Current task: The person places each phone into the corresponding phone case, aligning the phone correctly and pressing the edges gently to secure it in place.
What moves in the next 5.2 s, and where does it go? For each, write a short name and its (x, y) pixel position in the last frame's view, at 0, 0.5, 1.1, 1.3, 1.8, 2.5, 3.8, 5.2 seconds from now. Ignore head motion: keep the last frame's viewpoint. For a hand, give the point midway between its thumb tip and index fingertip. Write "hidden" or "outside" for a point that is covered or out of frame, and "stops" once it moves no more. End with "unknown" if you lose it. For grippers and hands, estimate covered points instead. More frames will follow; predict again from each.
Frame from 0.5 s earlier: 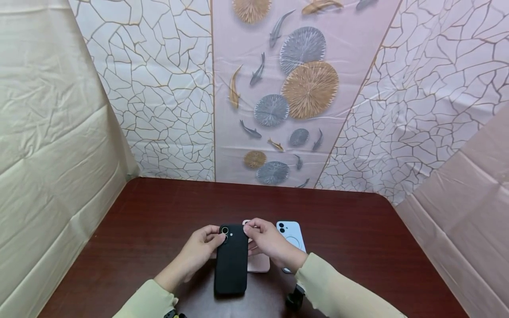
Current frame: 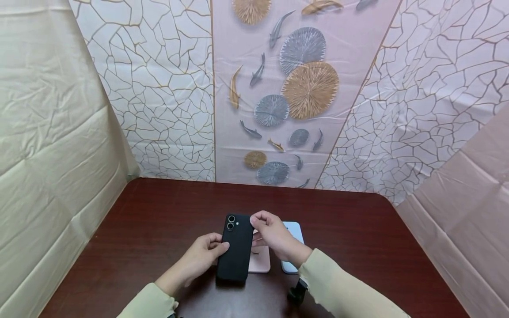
phone in black case: (235, 248) (236, 246) (236, 244) (237, 243) (239, 236) (239, 239) (222, 241) (213, 248)
left hand: (236, 242) (236, 250) (236, 254) (236, 252) (236, 253) (235, 252) (222, 237) (215, 241)
right hand: (255, 220) (256, 218) (258, 218) (258, 218) (262, 213) (259, 215) (238, 238) (231, 244)

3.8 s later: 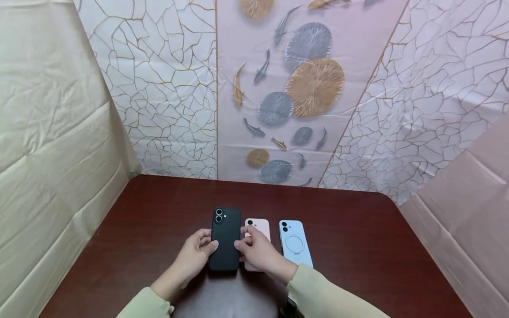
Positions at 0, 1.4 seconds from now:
phone in black case: (225, 239) (216, 247)

